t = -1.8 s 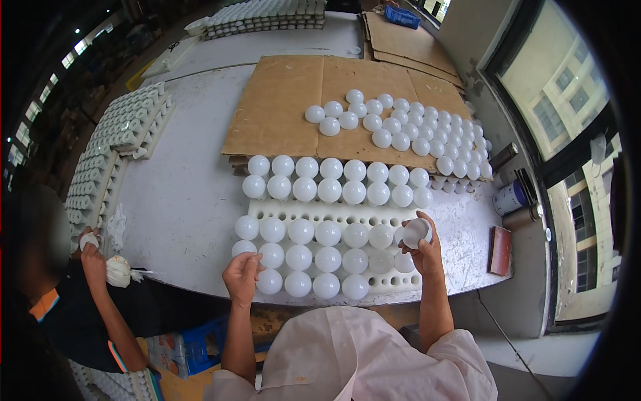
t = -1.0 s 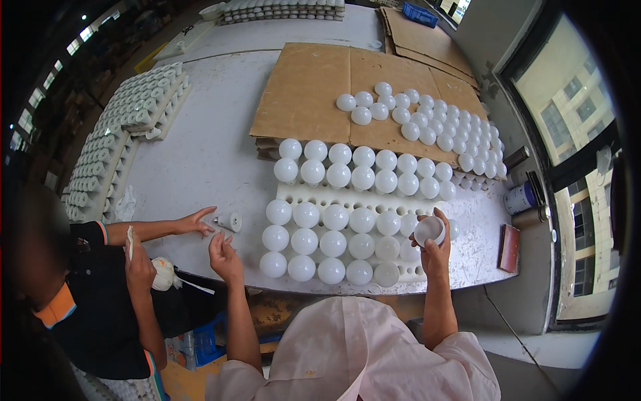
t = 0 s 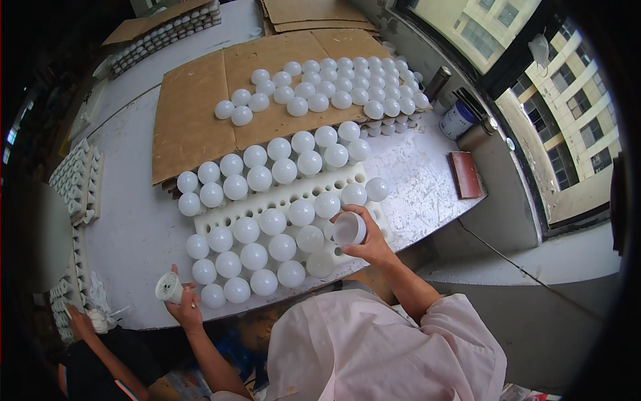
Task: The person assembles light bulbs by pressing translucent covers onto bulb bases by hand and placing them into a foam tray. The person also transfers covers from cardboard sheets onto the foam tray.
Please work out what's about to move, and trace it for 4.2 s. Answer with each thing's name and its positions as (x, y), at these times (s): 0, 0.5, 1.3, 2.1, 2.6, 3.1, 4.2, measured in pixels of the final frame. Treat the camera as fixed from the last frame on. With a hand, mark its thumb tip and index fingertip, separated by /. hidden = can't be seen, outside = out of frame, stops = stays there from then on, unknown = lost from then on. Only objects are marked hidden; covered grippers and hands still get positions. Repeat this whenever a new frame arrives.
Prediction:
translucent bulb cover: (349, 230) (338, 254) (328, 276) (412, 208) (384, 210) stops
white bulb base: (170, 288) (317, 273) (316, 272) (435, 171) hidden hidden hidden
translucent bulb cover: (374, 109) (374, 109) (374, 109) (374, 109) (374, 109) (384, 114) (318, 240)
left hand: (188, 288)/(177, 272) (317, 296)/(314, 271) (325, 296)/(317, 279) (311, 265)/(306, 248) (293, 274)/(289, 263) (278, 282)/(274, 274) (183, 254)/(172, 246)
right hand: (343, 250)/(344, 208) (341, 279)/(322, 240) (326, 295)/(305, 264) (393, 222)/(408, 198) (390, 171)/(397, 148) (376, 125)/(384, 102) (309, 271)/(312, 218)

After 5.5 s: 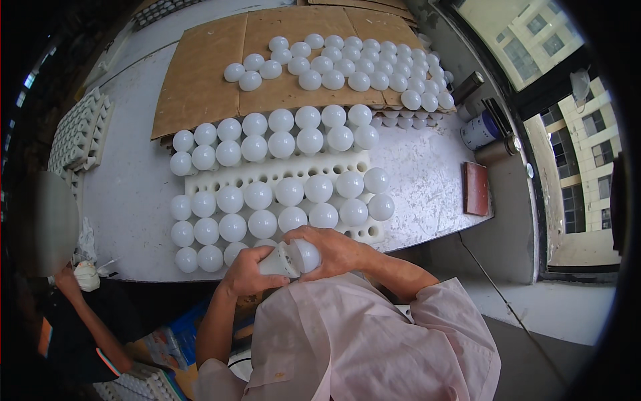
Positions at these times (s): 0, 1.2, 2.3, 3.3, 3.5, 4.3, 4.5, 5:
translucent bulb cover: (306, 256) (389, 230) (328, 243) stops
white bulb base: (277, 262) (364, 225) hidden hidden hidden hidden hidden hidden
translucent bulb cover: (411, 99) (411, 99) (406, 100) (379, 229) (367, 232) (318, 252) (313, 257) (303, 267)
white bulb base: hidden hidden (161, 219) (162, 208) (142, 216) (284, 264) (283, 268) (280, 272)
left hand: (287, 283)/(285, 258) (289, 228)/(290, 218) (226, 266)/(224, 258) (168, 213)/(158, 204) (148, 215)/(142, 207) (292, 283)/(289, 260) (292, 286)/(288, 264) (292, 288)/(284, 270)
right hand: (306, 281)/(287, 238) (368, 240)/(386, 219) (412, 108)/(403, 89) (366, 263)/(380, 197) (358, 269)/(363, 204) (316, 278)/(302, 237) (313, 284)/(297, 242) (304, 291)/(288, 248)

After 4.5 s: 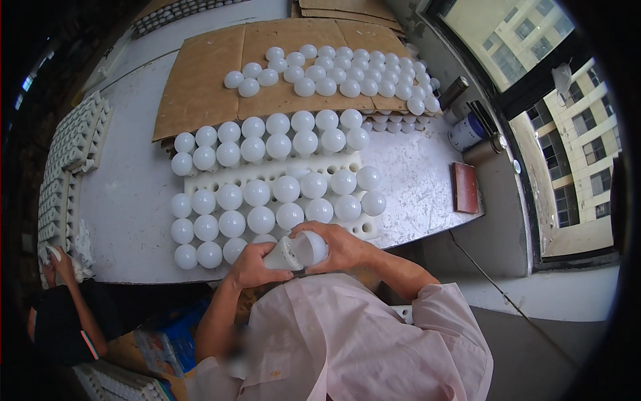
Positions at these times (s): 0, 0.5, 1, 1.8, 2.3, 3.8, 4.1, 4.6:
translucent bulb cover: (311, 248) (300, 259) (299, 261) (314, 264) (320, 268) (352, 233) stops
white bulb base: (281, 256) (279, 260) (281, 259) (295, 259) (300, 259) hidden hidden hidden
translucent bulb cover: (296, 172) (296, 172) (296, 172) (296, 172) (296, 172) (310, 164) (293, 164) (411, 231)
left hand: (291, 276)/(286, 257) (290, 279)/(282, 264) (300, 271)/(288, 259) (303, 266)/(301, 258) (310, 273)/(299, 263) (229, 257)/(230, 247) (147, 234)/(139, 226) (159, 213)/(147, 205)
right hand: (311, 274)/(294, 233) (302, 282)/(286, 239) (296, 277)/(281, 245) (301, 277)/(288, 249) (306, 275)/(300, 262) (309, 174)/(312, 175) (314, 161)/(313, 164) (417, 226)/(419, 222)

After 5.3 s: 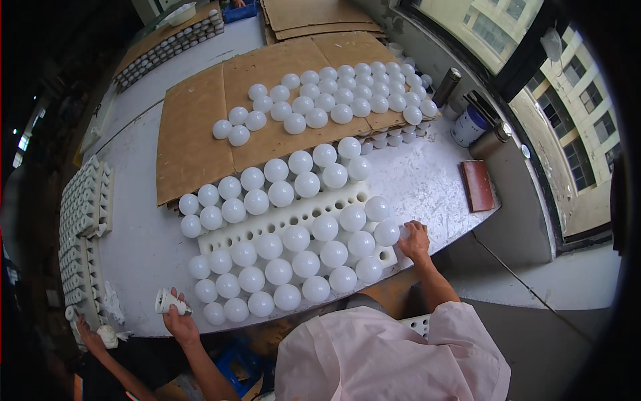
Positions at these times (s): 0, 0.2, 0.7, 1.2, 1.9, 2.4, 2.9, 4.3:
translucent bulb cover: (343, 280) (343, 280) (343, 280) (343, 280) (343, 280) (343, 280) (343, 280) (364, 262)
translucent bulb cover: (369, 270) (369, 270) (369, 270) (369, 270) (369, 270) (369, 270) (369, 270) (388, 253)
translucent bulb cover: (405, 233) (409, 235) (373, 266) (345, 288) (335, 302) (352, 297) (400, 256) (403, 249)
white bulb base: (169, 303) (187, 299) (315, 292) (315, 297) (315, 301) (328, 298) hidden hidden
white foam tray with holes: (289, 252) (289, 252) (289, 252) (289, 252) (289, 252) (289, 252) (289, 252) (301, 240)
left hand: (171, 304)/(164, 293) (190, 307)/(184, 289) (317, 315)/(317, 288) (321, 319)/(319, 294) (326, 318)/(321, 301) (341, 310)/(339, 303) (276, 293)/(277, 285) (247, 307)/(234, 298)
right hand: (399, 238)/(408, 226) (404, 243)/(416, 227) (375, 283)/(363, 241) (344, 311)/(329, 268) (330, 321)/(313, 285) (339, 312)/(337, 290) (389, 267)/(395, 243) (399, 256)/(401, 238)

